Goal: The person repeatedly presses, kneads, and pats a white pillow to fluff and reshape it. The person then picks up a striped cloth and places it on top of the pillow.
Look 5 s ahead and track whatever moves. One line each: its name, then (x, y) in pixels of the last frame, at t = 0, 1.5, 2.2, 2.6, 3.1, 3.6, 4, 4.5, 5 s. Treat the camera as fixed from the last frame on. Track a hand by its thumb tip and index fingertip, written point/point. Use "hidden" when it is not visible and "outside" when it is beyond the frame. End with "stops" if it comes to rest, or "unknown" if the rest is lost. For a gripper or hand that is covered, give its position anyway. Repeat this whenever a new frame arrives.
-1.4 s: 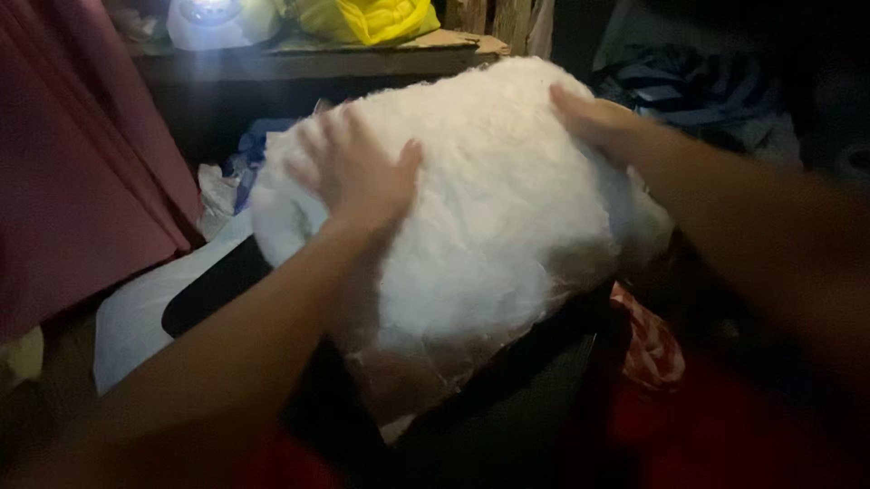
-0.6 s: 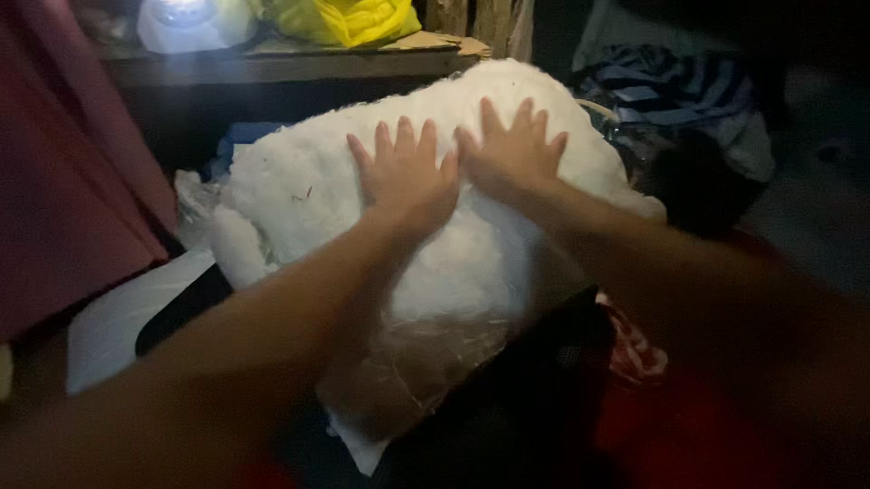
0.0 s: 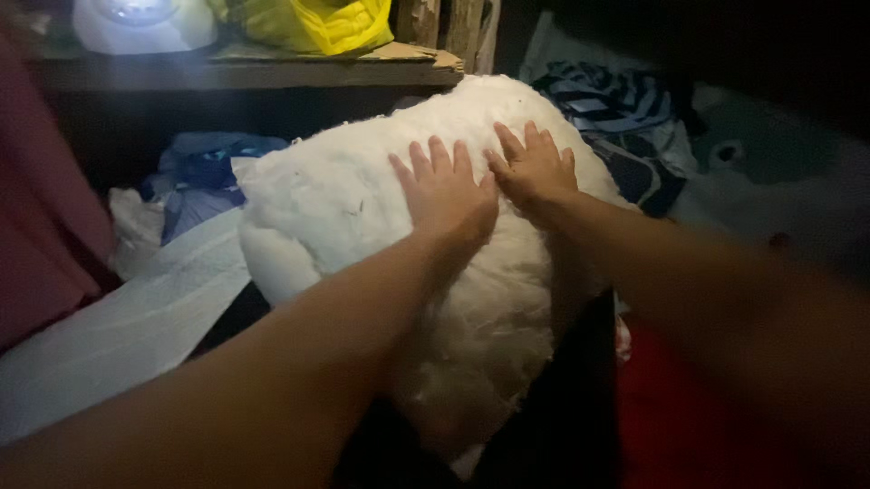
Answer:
white pillow: (428, 251) (462, 237) (447, 232) (456, 222) (446, 235) (433, 218) (336, 265) (314, 312) (312, 284)
left hand: (490, 175)/(457, 142) (533, 164)/(485, 137) (498, 157)/(456, 135) (424, 183)/(351, 187) (341, 251)/(245, 332) (259, 274)/(183, 341) (229, 231)/(131, 276) (256, 180)/(145, 186) (488, 108)/(427, 66)
right hand: (487, 156)/(501, 124) (569, 151)/(572, 124) (558, 134)/(564, 116) (546, 111)/(543, 124) (536, 114)/(526, 127) (527, 103)/(526, 120) (473, 130)/(477, 143) (459, 156)/(454, 179) (502, 138)/(508, 124)

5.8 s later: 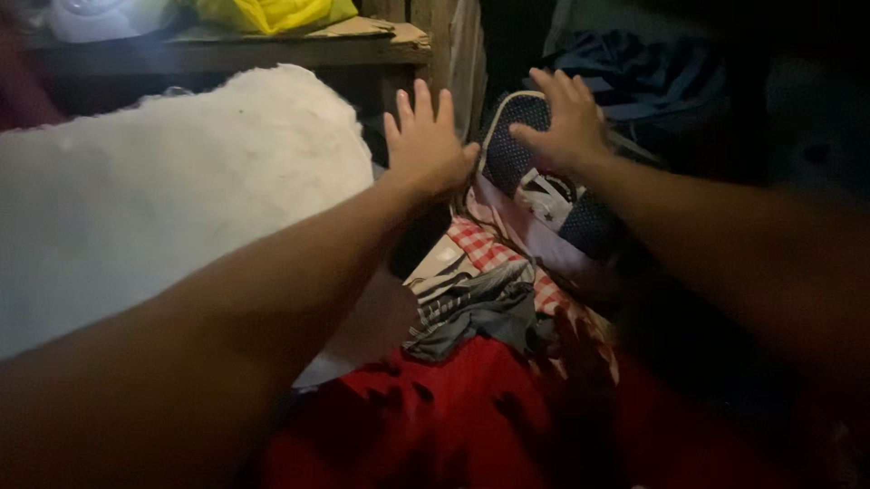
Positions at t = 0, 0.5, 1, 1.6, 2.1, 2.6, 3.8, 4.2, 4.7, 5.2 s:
gray striped cloth: (476, 310) (476, 310) (476, 310) (476, 310) (476, 310) (504, 306) (513, 276) (517, 260) (523, 230) (526, 213)
left hand: (476, 150)/(440, 88) (523, 186)/(499, 118) (504, 228)/(473, 177) (484, 249)/(468, 204) (489, 281)/(470, 235) (483, 296)/(466, 251) (491, 303)/(478, 242) (507, 279)/(480, 217) (510, 245)/(468, 186) (503, 210)/(480, 193)
right hand: (516, 133)/(538, 73) (527, 188)/(542, 132) (518, 229)/(525, 183) (507, 268)/(512, 227) (498, 315)/(497, 264) (499, 327)/(495, 291) (504, 269)/(510, 271) (510, 224)/(519, 235) (521, 171)/(525, 187) (531, 133)/(536, 155)

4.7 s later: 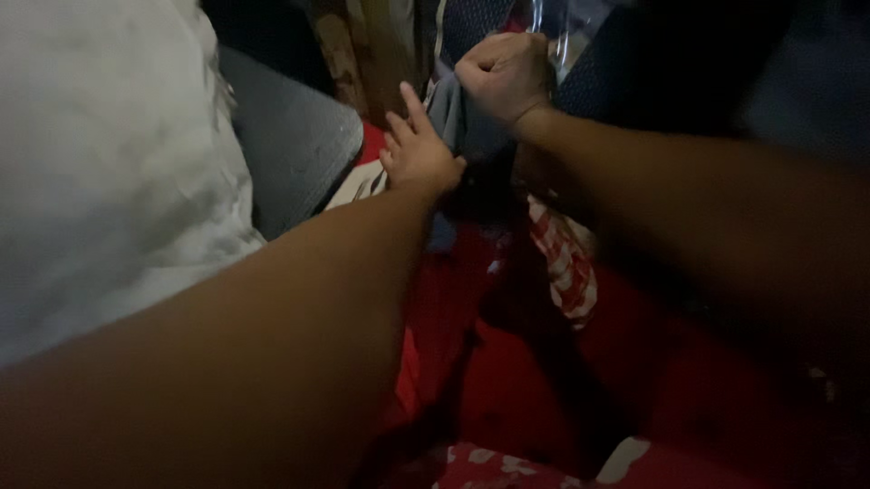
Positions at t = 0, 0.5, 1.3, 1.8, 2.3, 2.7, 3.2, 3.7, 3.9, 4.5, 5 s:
gray striped cloth: (473, 143) (472, 118) (445, 61) outside outside outside outside outside outside hidden hidden
left hand: (463, 160)/(398, 82) (447, 114)/(416, 91) outside (316, 50)/outside unknown
right hand: (469, 53)/(476, 77) outside/(486, 24) (464, 113)/(475, 43) outside outside outside outside outside outside outside outside

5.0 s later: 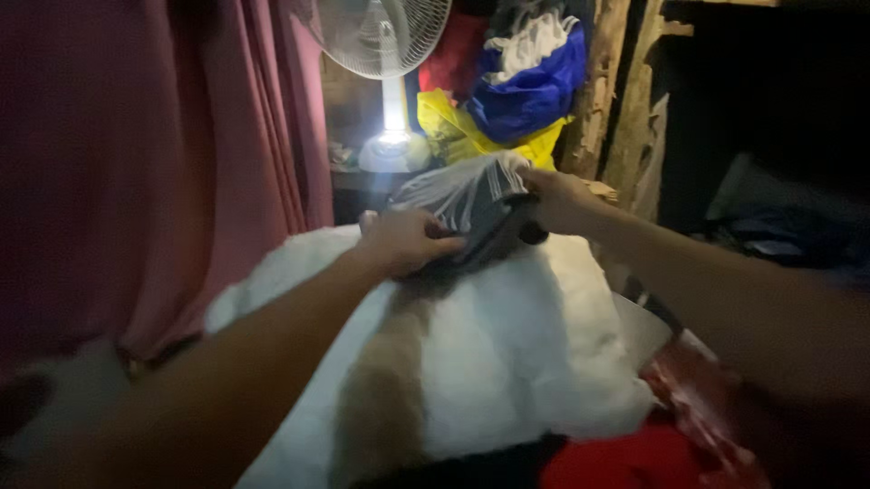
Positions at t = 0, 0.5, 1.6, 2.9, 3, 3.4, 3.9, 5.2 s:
gray striped cloth: (469, 211) (501, 221) (494, 223) (474, 213) (483, 210) (482, 205) (471, 209) (474, 212)
left hand: (459, 247)/(437, 238) (450, 197)/(448, 194) (497, 263)/(507, 240) (494, 149)/(484, 154) (526, 163)/(496, 156) (477, 164)/(474, 153) (473, 136)/(454, 150) (476, 164)/(470, 154)
right hand: (532, 211)/(521, 173) (569, 243)/(564, 216) (540, 180)/(538, 185) (555, 173)/(551, 161) (557, 177)/(546, 163) (541, 162)/(532, 169) (530, 206)/(531, 168) (533, 193)/(530, 182)

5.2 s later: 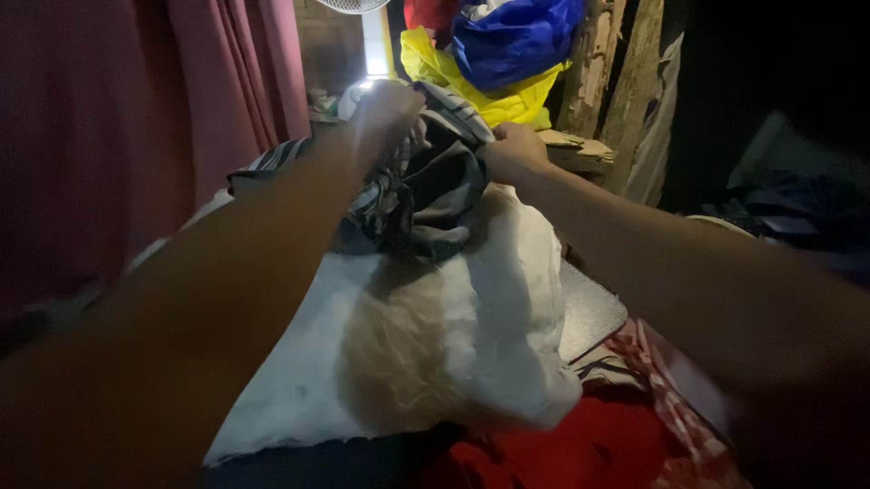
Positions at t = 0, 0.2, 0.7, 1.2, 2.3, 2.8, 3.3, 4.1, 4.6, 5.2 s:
gray striped cloth: (415, 177) (413, 182) (431, 176) (419, 182) (425, 184) (419, 183) (431, 168) (432, 161) (450, 160) (449, 171)
left hand: (418, 120)/(414, 109) (431, 136)/(422, 127) (395, 110)/(399, 93) (399, 115)/(399, 105) (357, 164)/(343, 144) (392, 157)/(380, 132) (355, 160)/(340, 148) (387, 135)/(382, 102) (383, 125)/(387, 102) (398, 150)/(408, 131)
right hand: (479, 156)/(481, 143) (484, 153)/(479, 145) (501, 137)/(497, 133) (502, 138)/(491, 152) (505, 137)/(514, 142) (435, 135)/(426, 126) (461, 104)/(458, 98) (438, 126)/(449, 101) (457, 125)/(471, 93) (444, 119)/(454, 111)

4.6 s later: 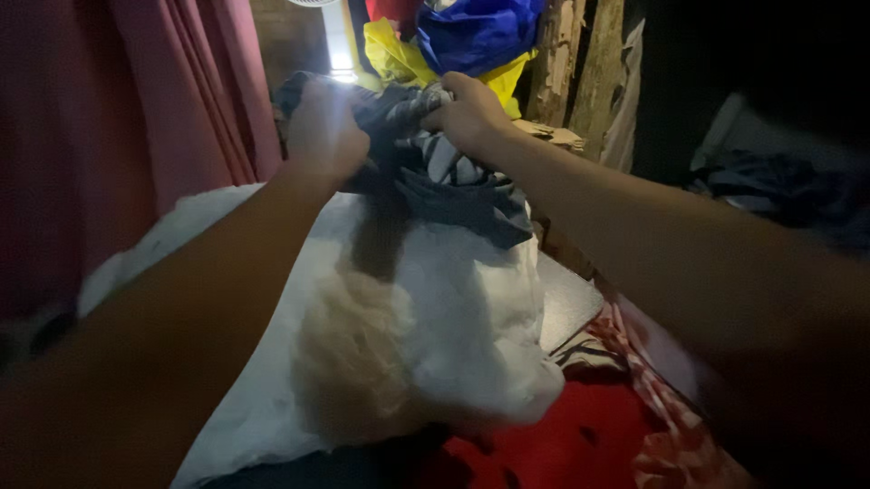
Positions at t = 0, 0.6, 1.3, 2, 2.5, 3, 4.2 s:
gray striped cloth: (421, 156) (421, 167) (421, 154) (418, 165) (423, 177) (440, 166) (429, 167)
left hand: (349, 123)/(352, 99) (367, 147)/(376, 128) (359, 131)/(348, 102) (364, 109)/(361, 122) (383, 169)/(374, 172) (366, 122)/(369, 99) (387, 109)/(404, 92)
right hand: (426, 120)/(438, 86) (412, 114)/(422, 105) (460, 69)/(452, 85) (424, 117)/(419, 52) (423, 150)/(410, 139) (422, 119)/(419, 129) (439, 101)/(427, 101)

